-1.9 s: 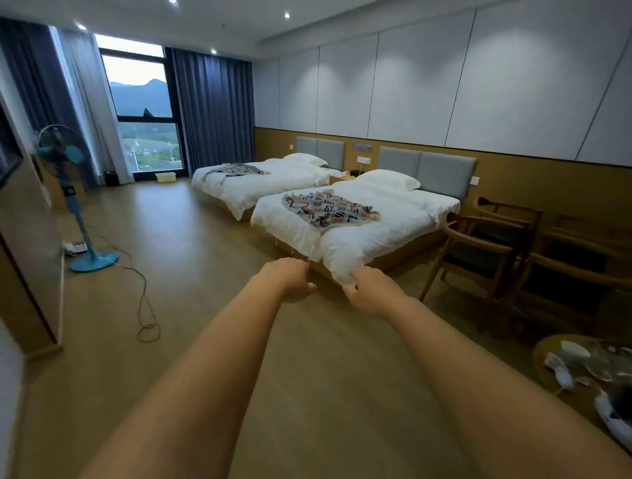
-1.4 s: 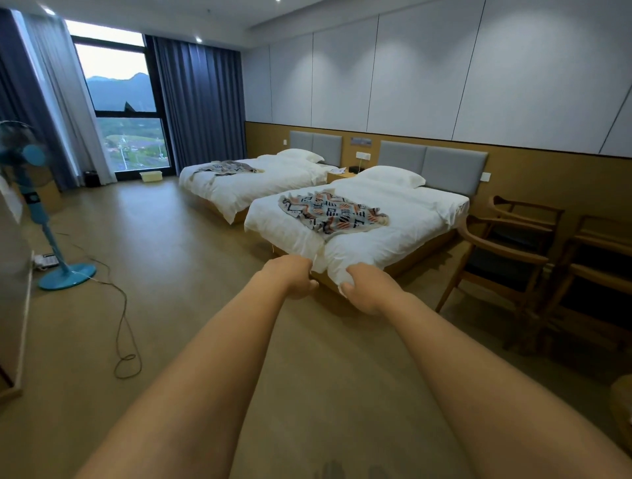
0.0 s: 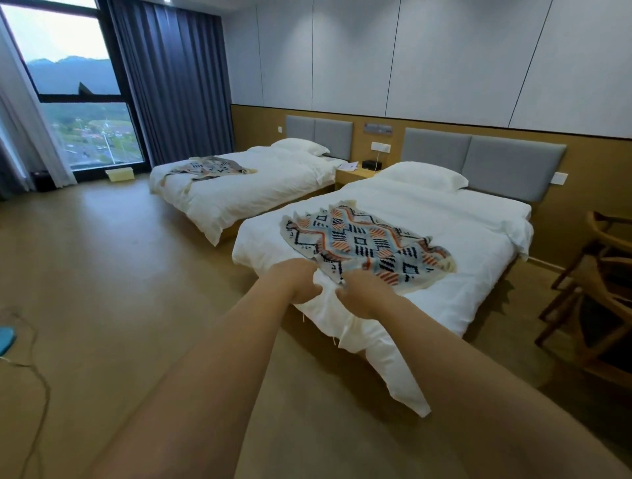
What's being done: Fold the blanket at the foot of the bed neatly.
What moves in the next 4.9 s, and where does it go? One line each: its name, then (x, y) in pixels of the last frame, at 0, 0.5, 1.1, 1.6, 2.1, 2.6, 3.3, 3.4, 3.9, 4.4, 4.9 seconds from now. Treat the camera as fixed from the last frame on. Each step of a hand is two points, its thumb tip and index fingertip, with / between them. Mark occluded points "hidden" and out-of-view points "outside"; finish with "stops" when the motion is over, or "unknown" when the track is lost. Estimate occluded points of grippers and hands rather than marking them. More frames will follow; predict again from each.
patterned knit blanket with tassels: (363, 247) (363, 247) (363, 247) (363, 247) (363, 247) (363, 247) (342, 233) (336, 228) (318, 222) (326, 217) (337, 212)
left hand: (321, 284)/(316, 261) (277, 226)/(276, 216) (270, 188)/(269, 183) (263, 178)/(264, 176) (273, 194)/(275, 194) (281, 210)/(285, 209) (278, 209)/(274, 206) (271, 209)/(268, 205) (254, 218)/(251, 217) (286, 209)/(289, 209) (324, 203)/(326, 205)
right hand: (336, 286)/(342, 281) (285, 225)/(292, 224) (277, 188)/(281, 189) (271, 183)/(276, 184) (278, 195)/(280, 198) (281, 212)/(284, 215) (276, 215)/(277, 217) (272, 214)/(272, 217) (256, 219)/(258, 222) (287, 208)/(287, 211) (329, 206)/(327, 207)

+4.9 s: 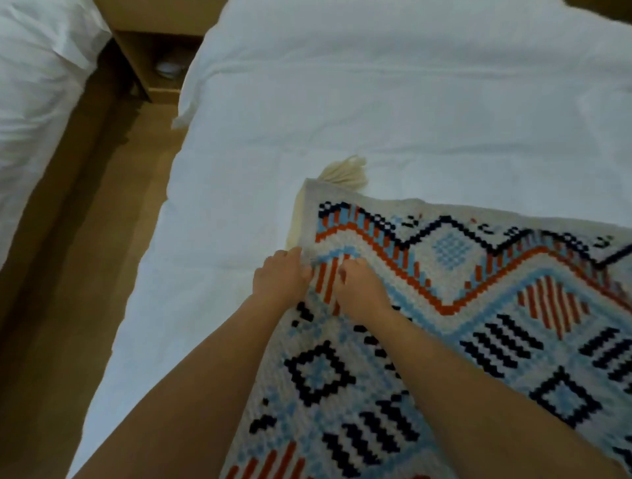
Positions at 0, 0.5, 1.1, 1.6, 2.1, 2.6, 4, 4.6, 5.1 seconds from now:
patterned knit blanket with tassels: (504, 365) (455, 296) (374, 236) (480, 344) (480, 344) (480, 344) (480, 344) (444, 328) (485, 335)
left hand: (309, 263)/(301, 252) (316, 203)/(297, 194) (252, 157)/(240, 151) (267, 203)/(261, 180) (329, 279)/(325, 242) outside outside outside outside
right hand: (340, 271)/(340, 279) (327, 213)/(340, 178) (269, 167)/(270, 148) (276, 206)/(282, 184) (342, 283)/(357, 253) outside outside outside outside

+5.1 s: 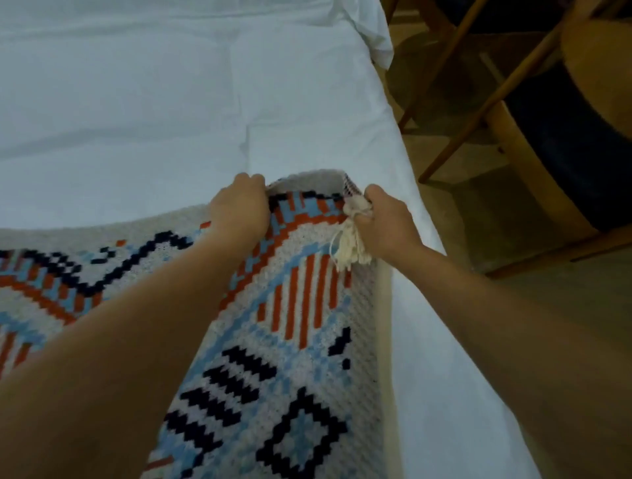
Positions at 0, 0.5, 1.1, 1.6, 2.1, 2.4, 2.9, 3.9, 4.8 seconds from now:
patterned knit blanket with tassels: (207, 360) (196, 311) (194, 303) (173, 343) (124, 361) (89, 377) (61, 382) (35, 399) (69, 395)
left hand: (257, 188)/(255, 191) (317, 210)/(295, 171) (327, 208)/(304, 165) (338, 289)/(323, 251) outside/(348, 466) outside outside outside outside
right hand: (357, 209)/(366, 211) (331, 188)/(346, 188) (385, 158)/(365, 178) (347, 270)/(358, 289) outside outside outside outside outside

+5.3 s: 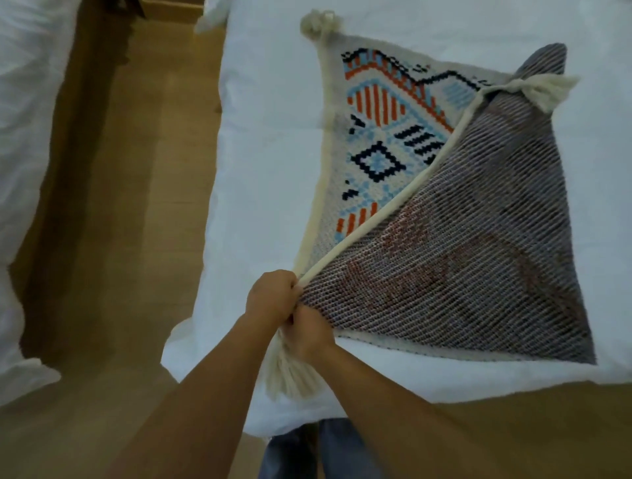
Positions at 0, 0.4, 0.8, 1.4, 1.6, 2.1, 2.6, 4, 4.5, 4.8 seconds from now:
patterned knit blanket with tassels: (449, 212) (450, 206) (450, 213) (434, 204) (429, 207) (406, 210) (407, 213) (432, 220) stops
left hand: (296, 284)/(293, 293) (304, 304)/(290, 304) (278, 305)/(276, 315) (335, 314)/(343, 287) (392, 331)/(402, 306) (446, 333)/(448, 304) (429, 348)/(449, 319) (319, 215)/(346, 190) (299, 106)/(329, 98) (295, 72)/(323, 66)
right hand: (284, 314)/(281, 326) (341, 320)/(353, 339) (336, 312)/(342, 320) (385, 312)/(388, 324) (452, 316)/(450, 331) (520, 331)/(515, 335) (536, 340)/(529, 350) (336, 229)/(336, 236) (335, 133)/(343, 146) (311, 106)/(325, 114)

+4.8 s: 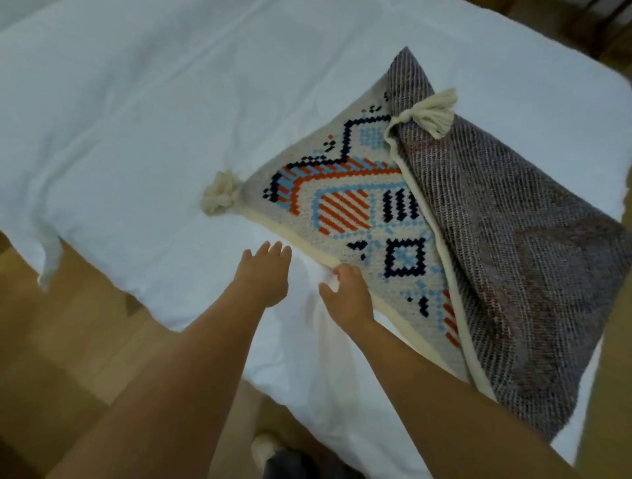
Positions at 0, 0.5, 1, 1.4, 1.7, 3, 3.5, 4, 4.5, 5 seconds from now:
patterned knit blanket with tassels: (439, 232) (439, 232) (415, 220) (418, 221) (430, 248) (440, 255) (438, 233) (438, 236) (435, 243) (419, 236)
left hand: (278, 271)/(287, 237) (233, 212)/(247, 178) (166, 174)/(179, 171) (178, 194)/(191, 169) (250, 186)/(259, 162) (313, 130)/(312, 134) (228, 175)/(225, 178) (212, 181)/(204, 181) (209, 194)/(194, 145) (350, 283)/(372, 269)
right hand: (322, 280)/(332, 270) (264, 230)/(273, 214) (217, 206)/(212, 199) (210, 208)/(215, 202) (261, 192)/(262, 192) (371, 199)/(390, 194) (290, 246)/(293, 236) (291, 240)/(290, 229) (293, 262)/(301, 251) (402, 328)/(404, 321)

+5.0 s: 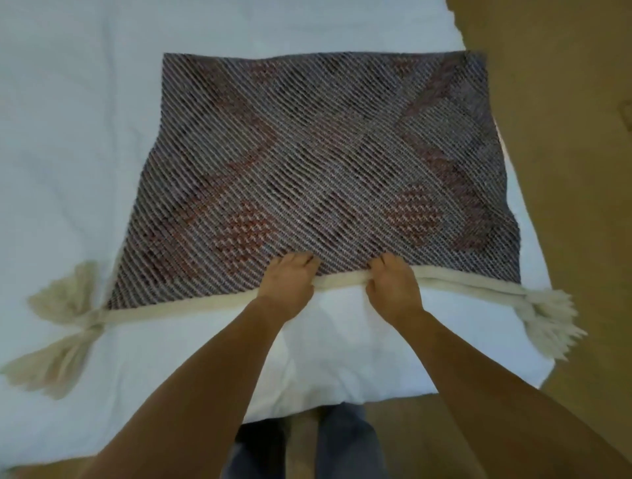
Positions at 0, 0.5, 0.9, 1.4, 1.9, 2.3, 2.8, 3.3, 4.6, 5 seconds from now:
patterned knit blanket with tassels: (331, 173) (343, 174) (342, 175) (342, 180) (364, 172) (372, 163) (325, 169) (264, 179) (220, 182) (232, 181)
left hand: (310, 277)/(318, 248) (351, 283)/(357, 263) (392, 280)/(398, 242) (425, 289)/(426, 260) (522, 199)/(486, 184) (488, 175)/(476, 174) (409, 141)/(405, 152) (202, 160)/(208, 169) (151, 191)/(143, 206) (167, 121)/(161, 135)
right hand: (378, 276)/(375, 268) (413, 309)/(407, 296) (465, 263)/(487, 249) (507, 276)/(529, 292) (511, 252)/(516, 262) (487, 246)/(487, 250) (388, 235)/(390, 241) (186, 267)/(196, 273) (92, 315)/(123, 309) (167, 204)/(169, 211)

